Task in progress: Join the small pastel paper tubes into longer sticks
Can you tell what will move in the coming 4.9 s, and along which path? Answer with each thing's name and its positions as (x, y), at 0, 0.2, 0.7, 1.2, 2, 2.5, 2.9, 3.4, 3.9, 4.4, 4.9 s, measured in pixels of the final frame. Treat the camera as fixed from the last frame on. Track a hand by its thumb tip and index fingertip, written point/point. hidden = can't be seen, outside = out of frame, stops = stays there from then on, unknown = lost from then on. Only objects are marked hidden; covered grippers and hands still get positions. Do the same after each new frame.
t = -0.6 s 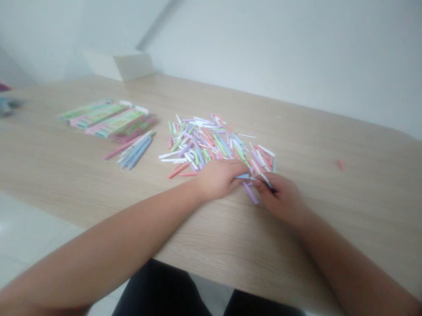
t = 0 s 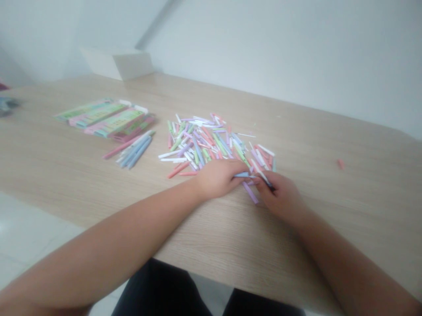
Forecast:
light blue tube: (241, 175) (240, 174) (238, 175) (239, 172) (239, 178) (242, 181) (243, 183) (242, 181) stops
light blue tube: (266, 180) (266, 181) (269, 179) (273, 168) (251, 181) (261, 185) (257, 185) (259, 183) (255, 184) (259, 179) (251, 181)
left hand: (247, 179)/(249, 175) (248, 179)/(249, 174) (246, 181)/(247, 176) (249, 176)/(249, 178) (243, 181)/(242, 181) (244, 183)/(239, 183) (248, 186)/(240, 185) (246, 184)/(243, 183) (253, 190)/(246, 184) (248, 182)/(246, 181) (246, 184)/(246, 180)
right hand: (254, 180)/(252, 185) (253, 181)/(248, 181) (257, 181)/(255, 185) (268, 179)/(265, 164) (255, 187)/(249, 187) (255, 187)/(251, 183) (251, 186)/(254, 188) (254, 189)/(248, 185) (256, 179)/(256, 177) (260, 182)/(253, 178) (255, 183)/(249, 183)

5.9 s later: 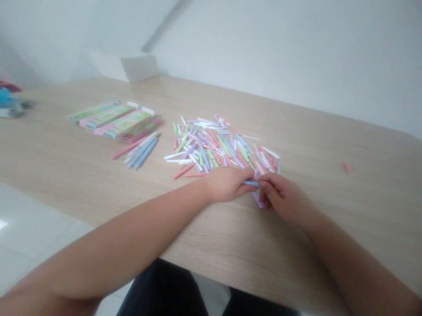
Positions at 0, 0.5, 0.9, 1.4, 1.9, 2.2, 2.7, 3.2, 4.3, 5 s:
light blue tube: (249, 183) (250, 183) (249, 184) (249, 183) (250, 184) (252, 184) (244, 155) (237, 160) (239, 163) (229, 151)
light blue tube: (257, 184) (264, 184) (266, 186) (267, 186) (266, 186) (262, 184) (258, 173) (248, 177) (250, 180) hidden
left hand: (255, 188)/(249, 182) (255, 188)/(254, 185) (254, 187)/(252, 186) (253, 187)/(254, 186) (254, 189)/(252, 187) (253, 188)/(252, 187) (234, 146)/(247, 152) (234, 147)/(240, 160) (238, 149)/(236, 152) (226, 152)/(220, 153)
right hand: (260, 183)/(257, 188) (263, 187)/(259, 186) (260, 190)/(256, 186) (264, 190)/(259, 186) (262, 190)/(259, 187) (261, 187)/(259, 188) (263, 175)/(263, 191) (254, 184)/(255, 194) (251, 193)/(250, 180) (259, 181)/(269, 161)

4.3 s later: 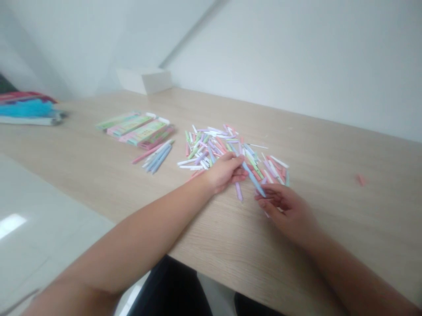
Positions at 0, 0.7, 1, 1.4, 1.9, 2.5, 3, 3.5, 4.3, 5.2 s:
light blue tube: (249, 171) (239, 159) (169, 139) (170, 145) hidden hidden hidden hidden hidden hidden
long lavender tube: (262, 203) (262, 203) (262, 203) (262, 203) (262, 203) (262, 203) (262, 203) (262, 203) (262, 203) (247, 180)
bunch of long pastel sticks: (156, 155) (156, 155) (157, 153) (158, 150) (171, 153) (174, 157) (168, 155) (140, 149) (147, 153) (147, 153)
left hand: (247, 158)/(246, 161) (236, 161)/(230, 161) (176, 144)/(164, 143) (174, 148)/(160, 144) (183, 158)/(182, 153) (176, 162)/(176, 156) (163, 160)/(177, 153) (179, 160)/(173, 160) (209, 185)/(205, 159) (238, 181)/(243, 163)
right hand: (260, 201)/(260, 188) (268, 189)/(278, 170) (271, 188)/(278, 169) (265, 191)/(272, 174) (263, 194)/(263, 185) (251, 209)/(252, 184) (252, 209)/(252, 182) (252, 208)/(252, 183) (307, 241)/(317, 211) (243, 184)/(238, 166)

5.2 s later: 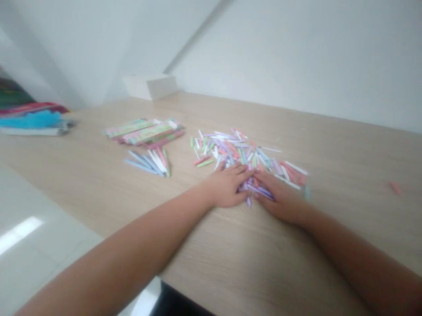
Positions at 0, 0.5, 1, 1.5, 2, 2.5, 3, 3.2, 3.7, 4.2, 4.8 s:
long lavender tube: (261, 191) (263, 196) (260, 200) (254, 193) (262, 201) (256, 200) (247, 187) (248, 184) hidden hidden hidden
left hand: (251, 192)/(255, 171) (257, 203)/(262, 189) (255, 203)/(256, 194) (242, 194)/(247, 188) (261, 211)/(270, 191) (255, 202)/(260, 195) (243, 187)/(246, 183) (245, 185)/(248, 177) (268, 195)/(265, 197) (264, 193)/(267, 191) (272, 186)/(268, 186)
right hand: (256, 195)/(250, 175) (276, 230)/(278, 190) (266, 207)/(258, 185) (269, 203)/(260, 188) (269, 204)/(257, 190) (285, 211)/(283, 205) (277, 198)/(273, 199) (274, 194)/(271, 196) (275, 196)/(267, 195) (279, 194)/(270, 192) (278, 194)/(282, 190)

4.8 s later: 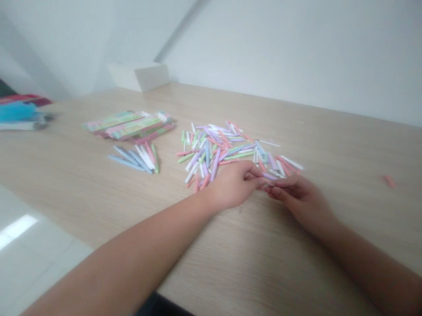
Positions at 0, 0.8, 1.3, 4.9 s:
left hand: (266, 182)/(262, 182) (267, 184)/(260, 185) (268, 195)/(264, 194) (248, 166)/(247, 170)
right hand: (272, 190)/(276, 186) (272, 189)/(275, 187) (269, 192)/(269, 194) unknown

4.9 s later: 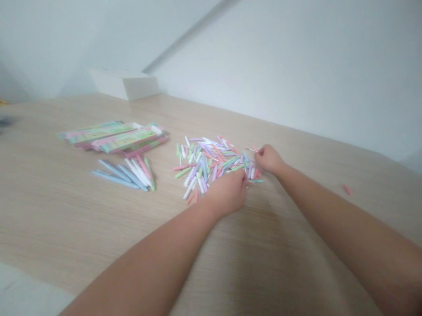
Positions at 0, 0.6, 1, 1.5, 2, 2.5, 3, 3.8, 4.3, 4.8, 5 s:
coral pink tube: hidden (290, 206) (260, 189) (255, 187) (264, 198) (265, 199) (274, 191) (259, 204) (255, 206) (260, 207) (261, 207)
left hand: (246, 181)/(244, 184) (249, 184)/(247, 187) (245, 178)/(243, 182) (242, 176)/(241, 180) (254, 189)/(254, 193) (253, 191)/(253, 195) (258, 193)/(262, 185) (257, 208)/(249, 207) (252, 206)/(249, 205) (259, 206)/(252, 206) (257, 207)/(253, 206)

